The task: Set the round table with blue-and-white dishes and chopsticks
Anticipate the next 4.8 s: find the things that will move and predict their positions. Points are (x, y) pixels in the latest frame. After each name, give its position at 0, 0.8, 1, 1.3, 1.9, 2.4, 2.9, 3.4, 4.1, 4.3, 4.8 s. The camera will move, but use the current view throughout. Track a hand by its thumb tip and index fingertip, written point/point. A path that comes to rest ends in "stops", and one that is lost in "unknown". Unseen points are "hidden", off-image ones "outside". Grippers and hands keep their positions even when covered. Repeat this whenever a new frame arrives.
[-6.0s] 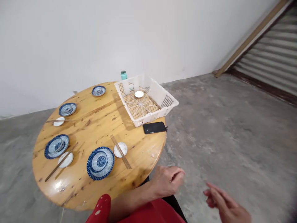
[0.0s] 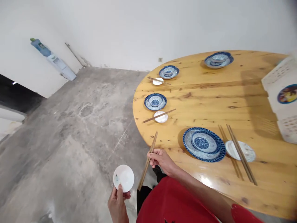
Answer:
small white saucer: (123, 178) (95, 120) (99, 108) (102, 98) (107, 79) (124, 64) (146, 49) (171, 34) (195, 43) (198, 50) (201, 57)
pair of wooden chopsticks: (148, 162) (103, 124) (105, 110) (106, 95) (116, 77) (127, 67) (150, 48) (164, 44) (184, 42) (186, 43) (184, 47)
left hand: (121, 184)/(123, 183) (95, 122)/(97, 124) (98, 110)/(100, 112) unknown
right hand: (146, 154)/(150, 158) (102, 120)/(106, 124) (102, 107)/(105, 112) (104, 92)/(106, 97) (114, 74)/(116, 79) (126, 64)/(126, 69) (150, 44)/(148, 50) (165, 39)/(163, 47) (186, 36)/(182, 44) (188, 38)/(184, 45) (188, 41)/(184, 49)

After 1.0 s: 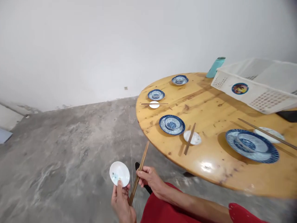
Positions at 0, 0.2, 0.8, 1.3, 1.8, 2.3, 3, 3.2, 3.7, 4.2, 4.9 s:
small white saucer: (119, 174) (109, 152) (95, 122) (110, 99) (124, 83) (140, 71) (161, 74) (165, 77) (171, 81) stops
pair of wooden chopsticks: (139, 173) (121, 145) (114, 115) (118, 101) (131, 81) (140, 77) (155, 74) (158, 75) (158, 77) (163, 74) (168, 74)
right hand: (135, 172)/(137, 176) (118, 142)/(120, 148) (112, 113)/(113, 117) (116, 99)/(116, 103) (130, 79)/(129, 83) (139, 74)/(139, 79) (155, 70)/(153, 76) (157, 71)/(155, 76) (158, 73)/(156, 78) (164, 71)/(162, 76) (171, 71)/(167, 75)

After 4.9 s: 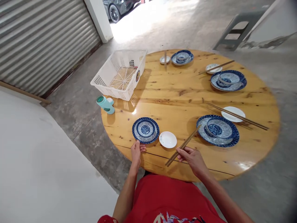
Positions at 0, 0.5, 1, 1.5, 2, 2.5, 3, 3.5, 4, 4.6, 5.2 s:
pair of wooden chopsticks: (183, 146) (179, 145) (180, 145) (181, 146) (182, 146) (181, 138) (179, 138) (177, 138) (171, 143) (167, 142) (165, 139)
left hand: (139, 139)/(142, 144) (140, 140)/(143, 144) (140, 138)/(142, 141) (139, 137)/(142, 140) (141, 137)/(144, 143) (140, 136)/(142, 140) (141, 137)/(142, 141) (140, 137)/(142, 141) (139, 137)/(142, 141) (147, 141)/(149, 148) (165, 152)/(166, 158)
right hand: (174, 148)/(177, 153) (172, 148)/(175, 151) (173, 148)/(176, 151) (173, 149)/(177, 153) (175, 147)/(178, 150) (176, 144)/(177, 146) (175, 145)/(175, 146) (173, 144)/(174, 146) (165, 147)/(168, 149) (162, 147)/(165, 149) (164, 143)/(165, 144)

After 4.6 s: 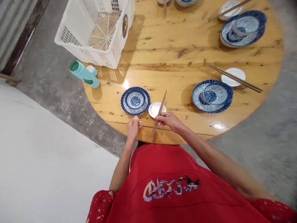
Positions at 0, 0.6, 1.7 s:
pair of wooden chopsticks: (159, 114) (157, 110) (157, 108)
left hand: (138, 115)/(140, 121) (156, 123)/(157, 129) (157, 121)/(159, 126)
right hand: (153, 119)/(156, 120) (156, 115)/(157, 116) (159, 114)/(157, 117)

